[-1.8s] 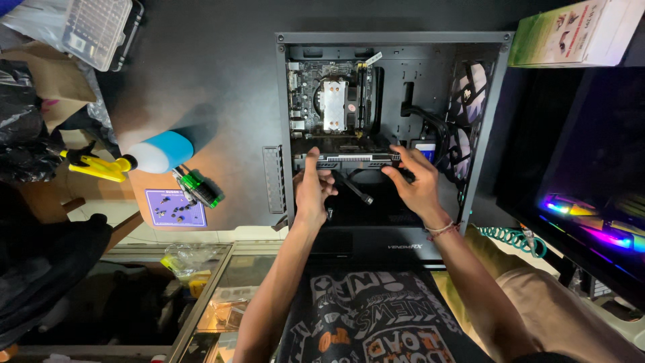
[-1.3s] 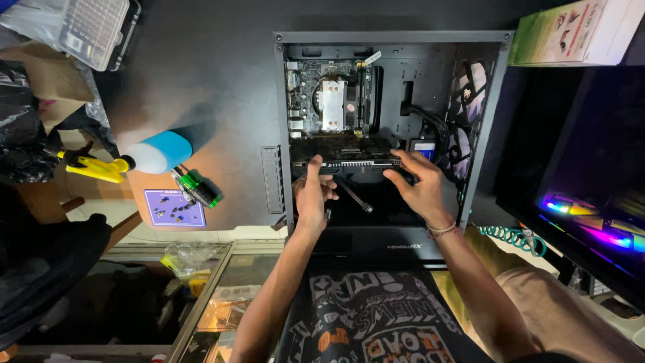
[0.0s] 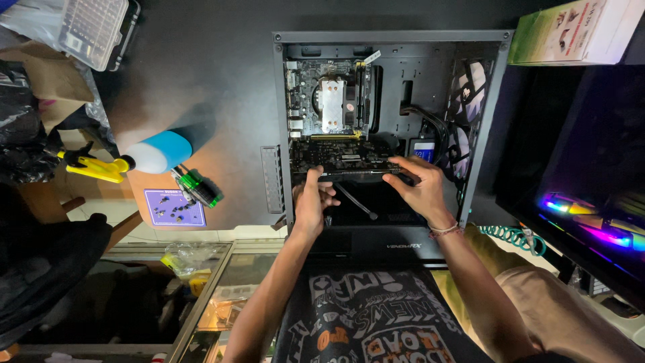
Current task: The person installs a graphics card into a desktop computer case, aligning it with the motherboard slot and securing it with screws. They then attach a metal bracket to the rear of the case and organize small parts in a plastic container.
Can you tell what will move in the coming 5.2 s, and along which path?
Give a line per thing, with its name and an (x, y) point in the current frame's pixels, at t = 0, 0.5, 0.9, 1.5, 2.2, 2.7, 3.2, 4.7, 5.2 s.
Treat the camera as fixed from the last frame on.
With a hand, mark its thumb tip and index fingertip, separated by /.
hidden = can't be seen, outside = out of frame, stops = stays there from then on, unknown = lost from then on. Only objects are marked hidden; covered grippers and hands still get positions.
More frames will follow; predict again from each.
left hand: (322, 167)/(333, 184) (321, 171)/(332, 185) (322, 173)/(331, 186) (323, 165)/(332, 182) (314, 151)/(329, 175) (314, 147)/(329, 171) (313, 149)/(329, 173) (318, 151)/(331, 181) (318, 153)/(332, 184)
right hand: (385, 175)/(391, 160) (385, 180)/(390, 165) (384, 181)/(389, 167) (387, 168)/(388, 157) (376, 170)/(384, 150) (378, 166)/(384, 143) (386, 168)/(386, 148) (363, 139)/(376, 134) (364, 144)/(362, 142)

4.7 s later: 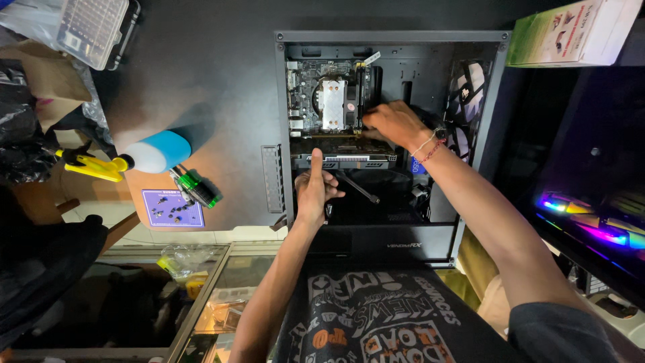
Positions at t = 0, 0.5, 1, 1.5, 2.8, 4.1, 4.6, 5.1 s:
left hand: (318, 150)/(331, 180) (318, 151)/(332, 183) (308, 161)/(337, 179) (306, 158)/(335, 174) (306, 158)/(334, 172) (316, 151)/(332, 171) stops
right hand: (362, 139)/(375, 134) (364, 143)/(361, 142) (364, 160)/(384, 144) (365, 156)/(388, 138) (364, 157)/(387, 141) (369, 145)/(388, 137) (370, 146)/(390, 137) (374, 144)/(388, 135)

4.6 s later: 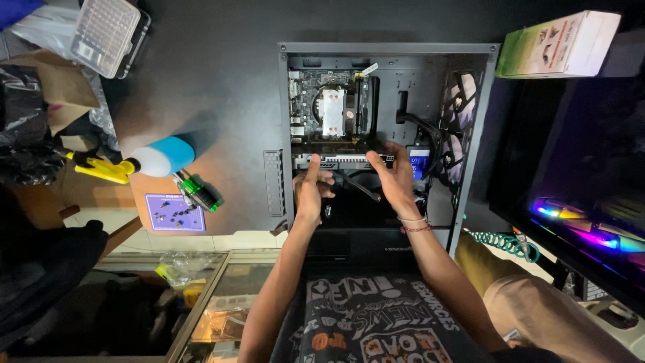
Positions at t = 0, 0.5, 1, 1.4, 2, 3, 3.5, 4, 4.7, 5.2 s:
right hand: (367, 151)/(386, 143) (371, 149)/(384, 141) (368, 142)/(369, 135) (361, 159)/(366, 134) (369, 160)/(362, 144) (355, 136)/(362, 137) (359, 143)/(367, 138) (359, 142)/(369, 137) (353, 139)/(364, 140) (363, 160)/(369, 136)

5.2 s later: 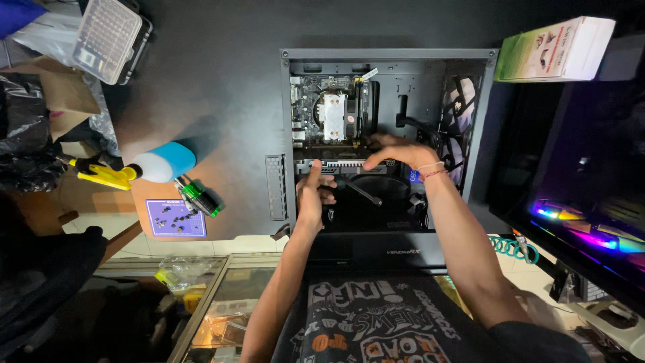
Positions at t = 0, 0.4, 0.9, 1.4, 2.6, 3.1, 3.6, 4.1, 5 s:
left hand: (319, 161)/(334, 179) (321, 161)/(335, 179) (312, 159)/(331, 178) (321, 160)/(331, 180) (320, 161)/(332, 179) (320, 159)/(332, 178) (306, 161)/(325, 182) stops
right hand: (366, 164)/(372, 140) (361, 168)/(360, 144) (356, 165)/(371, 143) (356, 165)/(370, 146) (349, 166)/(372, 132) (353, 165)/(375, 131) (365, 185)/(375, 142) (362, 179)/(369, 147) (373, 170)/(386, 145)

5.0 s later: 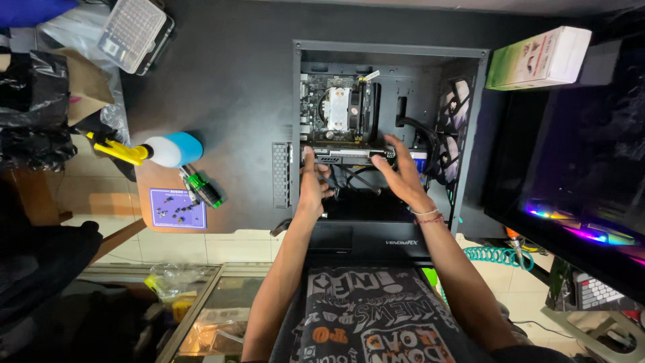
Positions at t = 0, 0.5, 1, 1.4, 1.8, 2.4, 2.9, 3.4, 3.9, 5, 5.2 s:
left hand: (308, 148)/(323, 169) (328, 166)/(337, 173) (328, 174)/(335, 181) (302, 191)/(305, 186) (265, 176)/(261, 164) (273, 172)/(276, 160) (280, 179)/(274, 163) (275, 179)/(277, 168) (279, 180)/(281, 166) (281, 181)/(284, 166) (286, 180)/(287, 169)
right hand: (373, 158)/(385, 137) (376, 150)/(376, 157) (368, 166)/(368, 166) (329, 187)/(327, 185) (300, 176)/(297, 173) (293, 175)/(292, 171) (304, 178)/(296, 181) (285, 193)/(288, 186) (309, 186)/(303, 189) (274, 178)/(288, 180) (281, 181)/(293, 181)

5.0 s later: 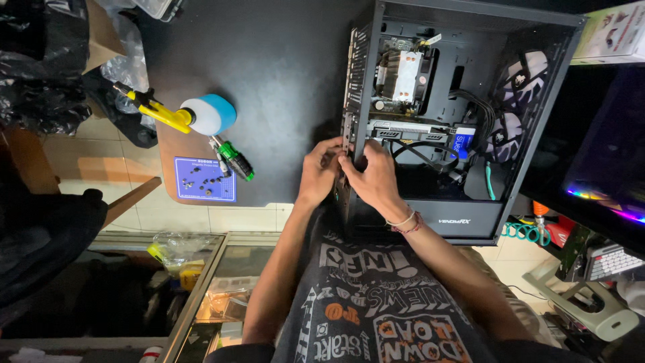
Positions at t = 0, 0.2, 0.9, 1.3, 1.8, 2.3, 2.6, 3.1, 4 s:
perforated metal bracket: (348, 142) (349, 142) (349, 144) (350, 145) (349, 144) (347, 151) stops
left hand: (343, 157)/(346, 140) (346, 156)/(347, 144) (345, 159)/(347, 150) (351, 182)/(345, 148) (353, 183)/(345, 151) (350, 194)/(343, 163) (352, 195)/(345, 169) (363, 208)/(344, 191) (341, 172)/(344, 170)
right hand: (342, 154)/(355, 157) (347, 158)/(358, 157) (345, 160)/(360, 163) (346, 150)/(365, 161) (354, 150)/(370, 146) (353, 131)/(367, 130) (354, 135)/(358, 138) (363, 120)/(365, 115) (375, 133)/(368, 153)

